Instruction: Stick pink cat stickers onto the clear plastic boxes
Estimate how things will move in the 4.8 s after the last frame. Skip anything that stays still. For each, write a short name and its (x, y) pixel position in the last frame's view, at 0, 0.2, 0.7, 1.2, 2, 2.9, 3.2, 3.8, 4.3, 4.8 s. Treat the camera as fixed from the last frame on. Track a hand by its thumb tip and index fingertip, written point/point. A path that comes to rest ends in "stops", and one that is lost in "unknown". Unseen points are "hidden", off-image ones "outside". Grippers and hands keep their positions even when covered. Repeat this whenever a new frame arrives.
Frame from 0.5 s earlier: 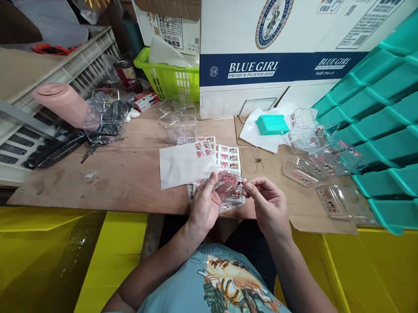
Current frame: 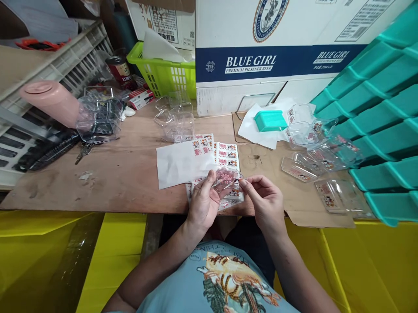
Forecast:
clear plastic box: (221, 185) (222, 184) (227, 186) (230, 188) (225, 185) (229, 186) (229, 185) (230, 184) (232, 185) (235, 185)
pink cat sticker: (232, 182) (232, 180) (235, 183) (243, 184) (236, 180) (249, 183) (245, 182) (242, 183) stops
left hand: (215, 171)/(222, 172) (215, 171)/(223, 172) (219, 173)/(227, 173) (222, 172)/(227, 171) (219, 171)/(227, 171) (224, 173)/(230, 174) (224, 172)/(233, 175) (224, 173)/(232, 173) stops
right hand: (243, 182)/(245, 185) (242, 182)/(245, 186) (246, 184)/(247, 190) (256, 186)/(258, 188) (245, 186)/(248, 187) (261, 184)/(263, 184) (257, 184)/(259, 186) (253, 185)/(255, 186) (249, 185)/(250, 188) (249, 185)/(250, 188)

